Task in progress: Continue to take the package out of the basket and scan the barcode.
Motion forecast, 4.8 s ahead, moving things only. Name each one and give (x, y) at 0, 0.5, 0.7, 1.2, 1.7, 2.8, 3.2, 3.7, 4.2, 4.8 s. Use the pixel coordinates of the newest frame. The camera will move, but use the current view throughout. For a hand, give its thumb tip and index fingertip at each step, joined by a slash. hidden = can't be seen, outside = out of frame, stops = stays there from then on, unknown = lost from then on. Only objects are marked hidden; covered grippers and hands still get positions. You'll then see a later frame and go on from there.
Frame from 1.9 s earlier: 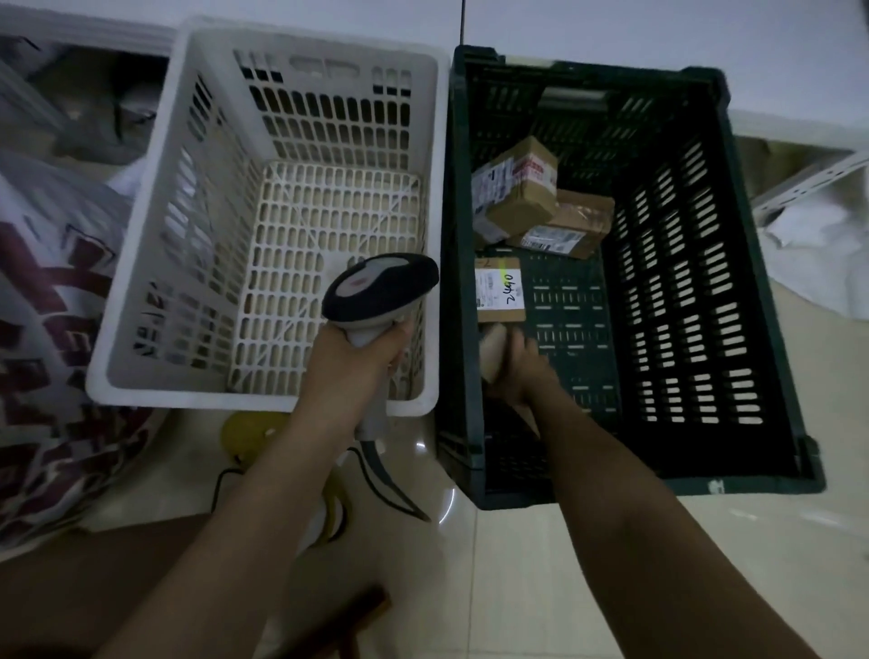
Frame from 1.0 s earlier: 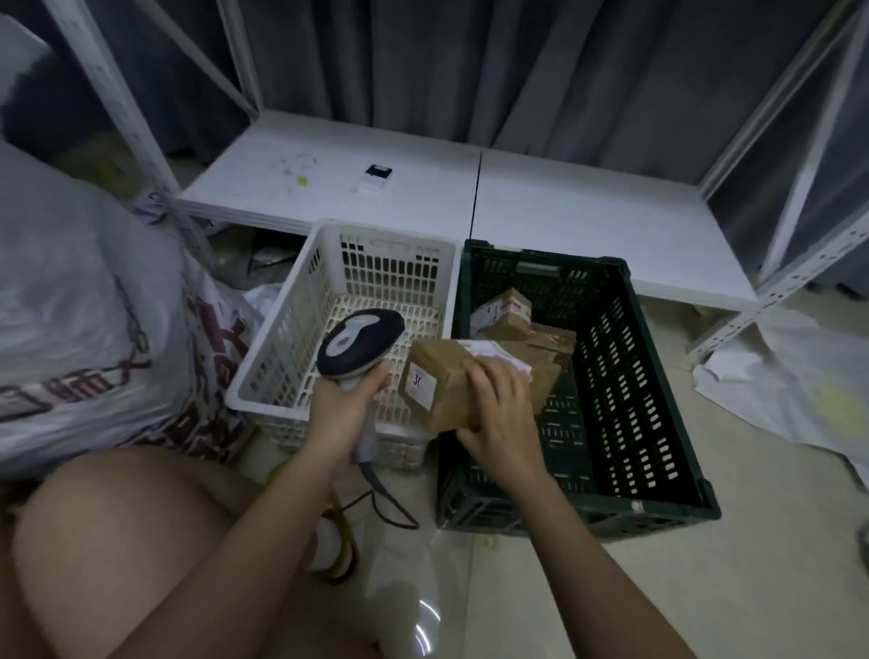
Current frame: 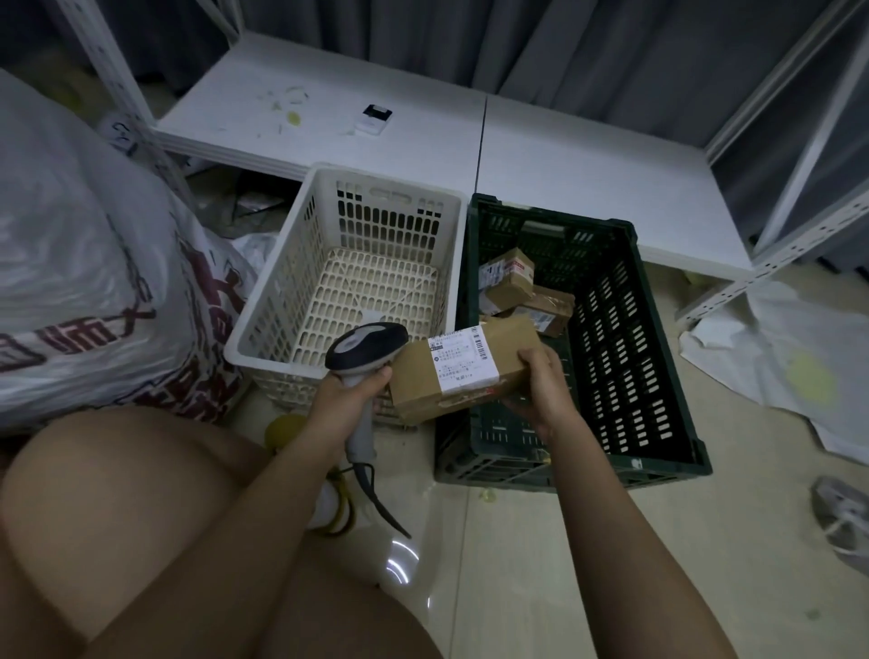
handheld barcode scanner: (365, 356) (365, 362) (375, 353) (419, 319) (426, 319) outside hidden hidden outside (519, 190)
long plain cardboard box with white label: (464, 367) (466, 365) (478, 355) (500, 313) (505, 309) hidden hidden hidden hidden hidden
left hand: (388, 367)/(375, 348) (391, 377)/(376, 360) (398, 372)/(384, 347) (434, 344)/(413, 309) (444, 346)/(421, 303) outside unknown
right hand: (520, 352)/(525, 344) (501, 367)/(528, 351) (517, 353)/(548, 337) (526, 296)/(566, 263) (528, 290)/(569, 255) outside unknown

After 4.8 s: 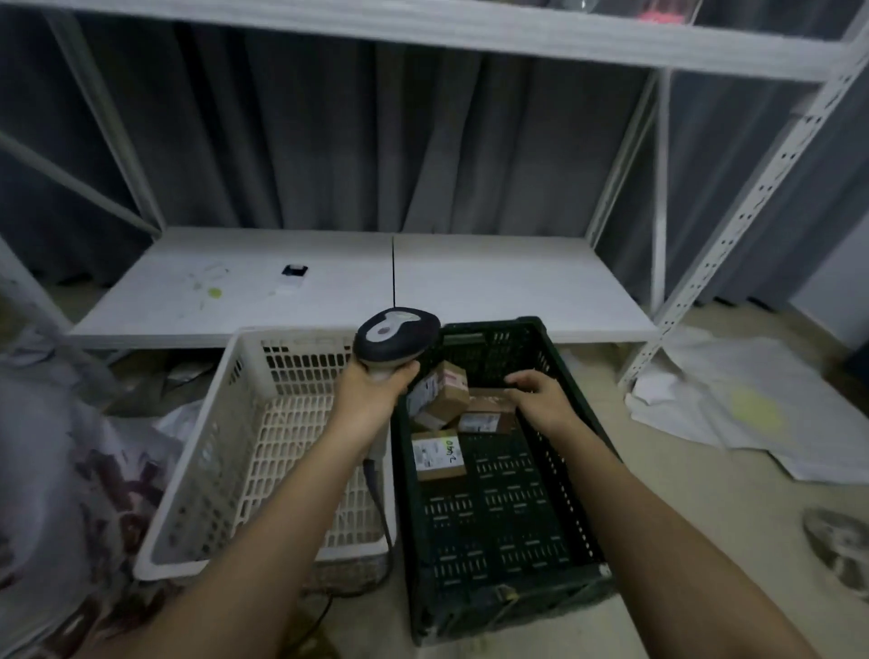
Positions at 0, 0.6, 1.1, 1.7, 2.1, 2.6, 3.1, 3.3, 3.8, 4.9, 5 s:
handheld barcode scanner: (395, 341) (376, 409) (362, 402) (325, 428) (288, 447) (368, 475) (402, 495) (404, 495) (405, 487) hidden hidden
cardboard box with red-printed tape: (439, 393) (439, 393) (441, 384) (457, 386) (424, 435) (440, 464) (462, 466) (464, 467) (464, 465) hidden hidden
left hand: (416, 364)/(396, 348) (391, 419)/(380, 413) (379, 417)/(377, 416) (350, 443)/(336, 430) (317, 485)/(291, 437) (363, 519)/(361, 455) (396, 538)/(403, 459) (399, 533)/(404, 457) (399, 527)/(398, 448) unknown
right hand: (505, 393)/(504, 385) (446, 437)/(462, 429) (444, 388)/(468, 384) (520, 377)/(534, 357) (481, 394)/(498, 367) (442, 381)/(443, 356) (447, 396)/(448, 365) (451, 395)/(451, 365) (452, 391)/(450, 359) unknown

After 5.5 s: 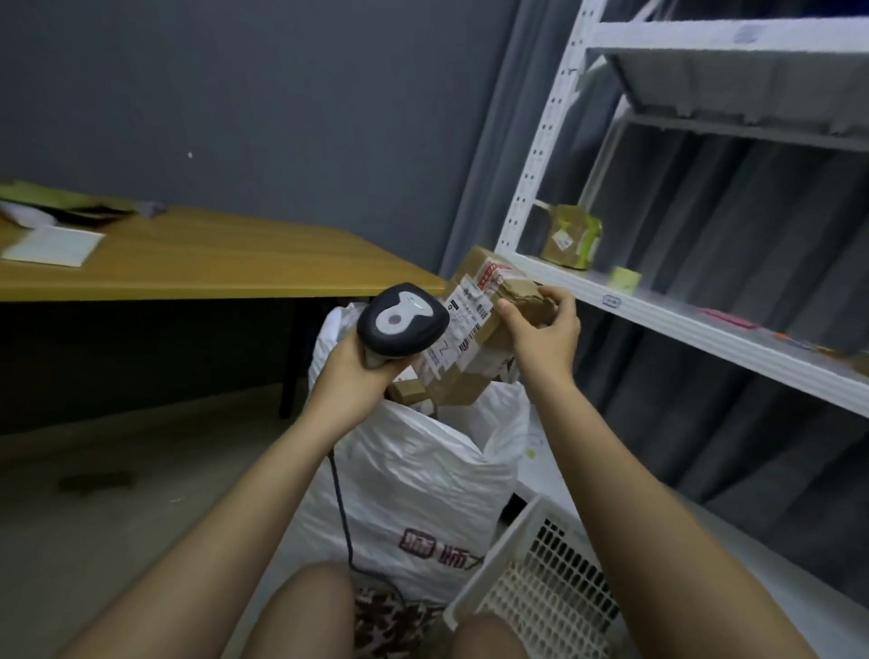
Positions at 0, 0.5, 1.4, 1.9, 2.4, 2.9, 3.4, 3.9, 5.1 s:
handheld barcode scanner: (402, 323) (406, 335) (421, 351) (519, 391) (706, 552) outside outside outside outside
cardboard box with red-printed tape: (475, 326) (434, 372) (451, 377) (460, 380) hidden hidden hidden hidden hidden
white woven bag with red print: (407, 482) (407, 482) (402, 458) (516, 536) stops
left hand: (415, 351)/(394, 310) (420, 359)/(405, 324) (433, 374)/(417, 344) (531, 419)/(520, 384) (720, 591)/(713, 551) outside outside outside outside
right hand: (499, 298)/(534, 288) (461, 355)/(457, 350) (554, 365)/(543, 350) (578, 392)/(575, 384) (755, 641)/(748, 625) outside outside outside outside

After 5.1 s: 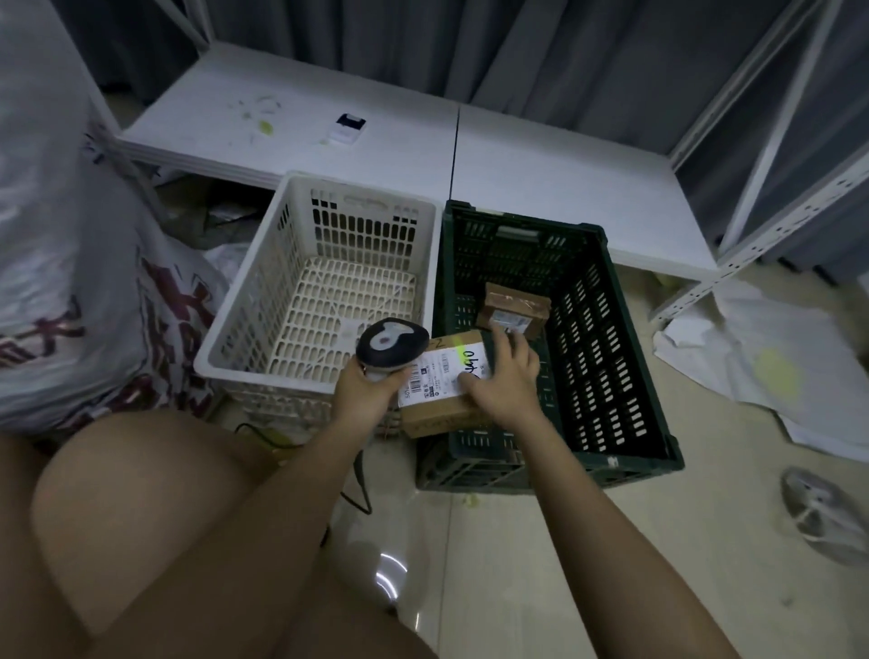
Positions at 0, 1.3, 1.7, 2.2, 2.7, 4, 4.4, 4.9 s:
handheld barcode scanner: (391, 347) (390, 328) (405, 328) (413, 340) (419, 342) hidden hidden hidden
small cardboard box marked 2490: (445, 382) (462, 343) (473, 343) (477, 343) (475, 341) hidden hidden hidden
left hand: (412, 370)/(384, 350) (410, 348)/(387, 323) (422, 355)/(405, 323) (424, 371)/(419, 348) (430, 373)/(424, 346) unknown
right hand: (461, 369)/(493, 321) (493, 336)/(514, 314) (498, 348)/(532, 319) stops

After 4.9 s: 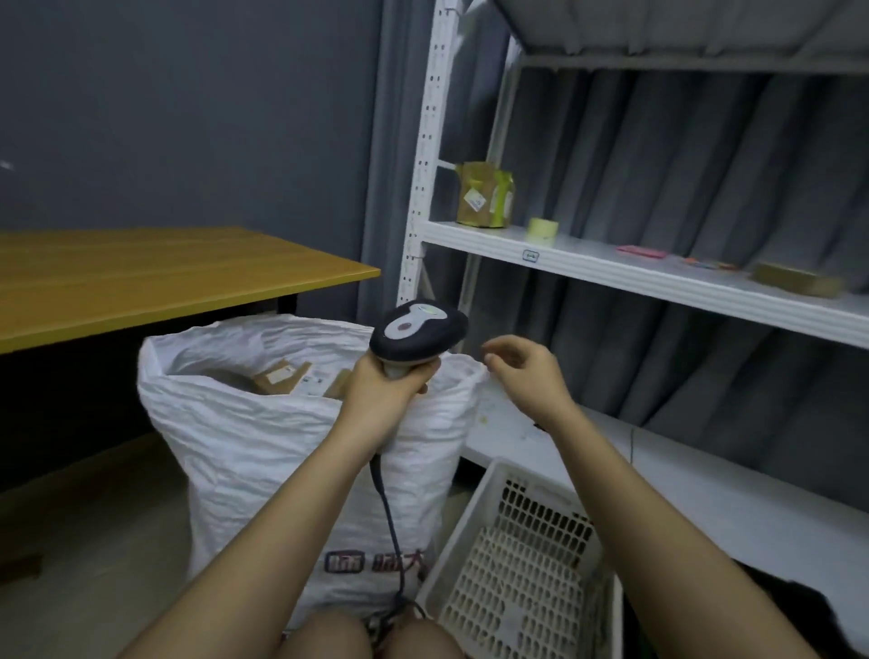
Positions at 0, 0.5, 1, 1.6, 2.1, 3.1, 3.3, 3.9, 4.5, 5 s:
handheld barcode scanner: (417, 336) (668, 467) (657, 562) (624, 563) (614, 551) (586, 515) (552, 534) (588, 633) (590, 631) (593, 611)
brown tape-wrapped cardboard box: outside outside outside outside (678, 656) (656, 593) (648, 624) outside outside outside
left hand: (437, 361)/(421, 350) (684, 494)/(664, 471) (668, 585)/(657, 560) (635, 579)/(631, 574) (625, 565)/(619, 561) (612, 550)/(577, 502) (579, 565)/(541, 516) outside/(580, 626) outside/(586, 633) (618, 633)/(599, 609)
right hand: (490, 357)/(480, 350) (724, 537)/(714, 527) outside (674, 653)/(687, 613) (674, 642)/(704, 642) (708, 571)/(730, 552) (682, 594)/(718, 581) outside (691, 644)/outside outside

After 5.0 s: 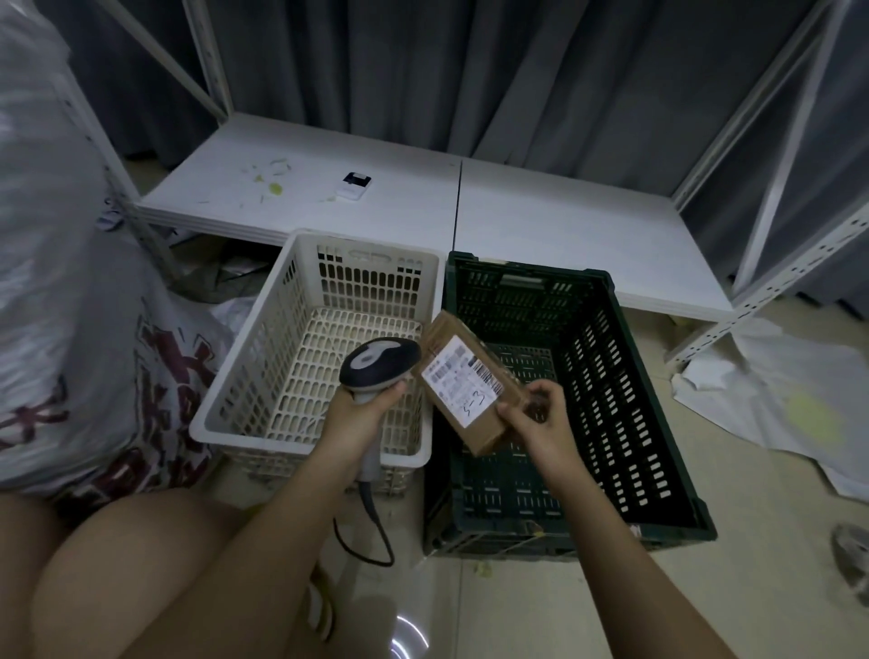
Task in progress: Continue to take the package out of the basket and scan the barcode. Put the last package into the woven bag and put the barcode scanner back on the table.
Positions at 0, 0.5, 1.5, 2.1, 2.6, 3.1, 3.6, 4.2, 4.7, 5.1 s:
handheld barcode scanner: (377, 370) (402, 388) (393, 368) (402, 378) (399, 377) (253, 189) hidden hidden hidden hidden
brown tape-wrapped cardboard box: (468, 382) (461, 412) (477, 354) (475, 354) (477, 353) (401, 198) hidden outside outside outside
left hand: (404, 381)/(386, 364) (427, 403)/(416, 389) (415, 393)/(393, 359) (418, 404)/(404, 370) (415, 404)/(398, 370) (294, 227)/(256, 175) unknown
right hand: (501, 406)/(520, 388) (464, 394)/(483, 391) (478, 373)/(507, 334) (475, 371)/(504, 329) (474, 370)/(504, 332) (410, 238)/(470, 182) unknown

